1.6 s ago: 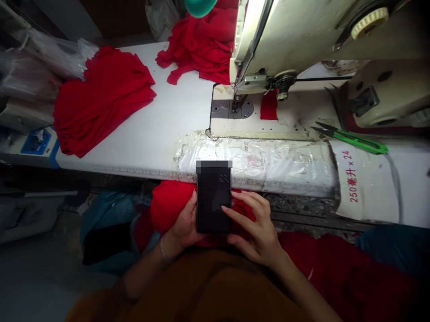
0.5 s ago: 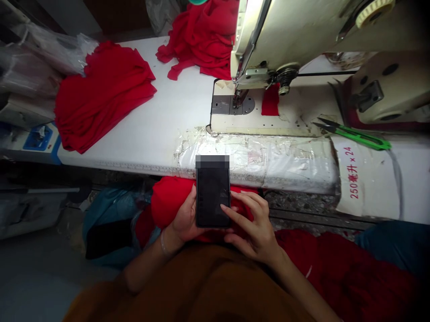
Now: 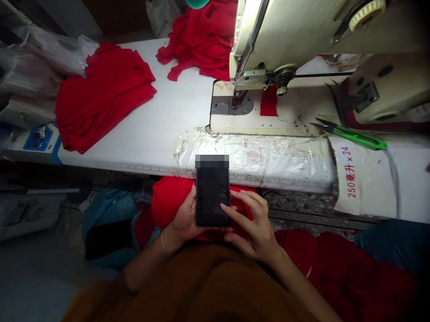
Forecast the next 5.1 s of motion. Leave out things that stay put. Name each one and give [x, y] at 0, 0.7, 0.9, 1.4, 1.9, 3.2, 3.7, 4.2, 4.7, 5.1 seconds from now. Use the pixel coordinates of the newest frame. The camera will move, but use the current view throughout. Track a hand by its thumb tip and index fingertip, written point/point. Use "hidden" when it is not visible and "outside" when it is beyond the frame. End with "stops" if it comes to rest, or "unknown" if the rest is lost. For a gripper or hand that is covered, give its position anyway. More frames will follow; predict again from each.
right hand: [223, 235]/[222, 207] [224, 223]/[225, 191] [227, 230]/[227, 200] [228, 231]/[226, 203] [237, 238]/[232, 202] [222, 252]/[218, 222] [226, 252]/[222, 219] [217, 246]/[215, 215] [217, 236]/[219, 205] [213, 235]/[216, 205]

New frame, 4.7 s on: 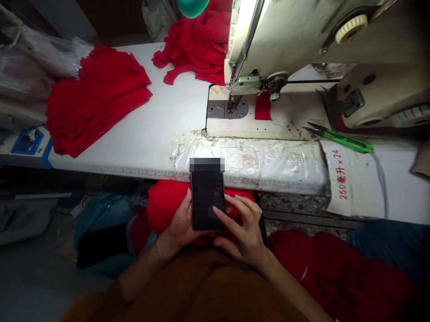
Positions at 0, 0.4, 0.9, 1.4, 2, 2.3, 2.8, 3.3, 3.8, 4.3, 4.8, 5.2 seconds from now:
right hand: [214, 241]/[215, 209] [210, 239]/[213, 209] [215, 243]/[214, 210] [217, 240]/[217, 209] [218, 213]/[216, 179] [218, 212]/[217, 179] [224, 240]/[219, 226] [217, 245]/[214, 227] [230, 232]/[227, 211] [227, 225]/[224, 207] [224, 228]/[223, 206] [220, 221]/[220, 198]

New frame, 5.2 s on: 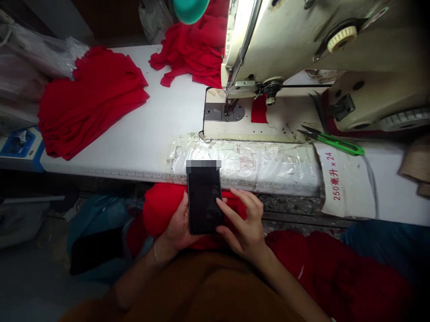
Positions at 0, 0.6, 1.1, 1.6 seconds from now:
right hand: [217, 224]/[218, 201] [224, 241]/[220, 215] [210, 245]/[208, 223] [221, 238]/[219, 217]

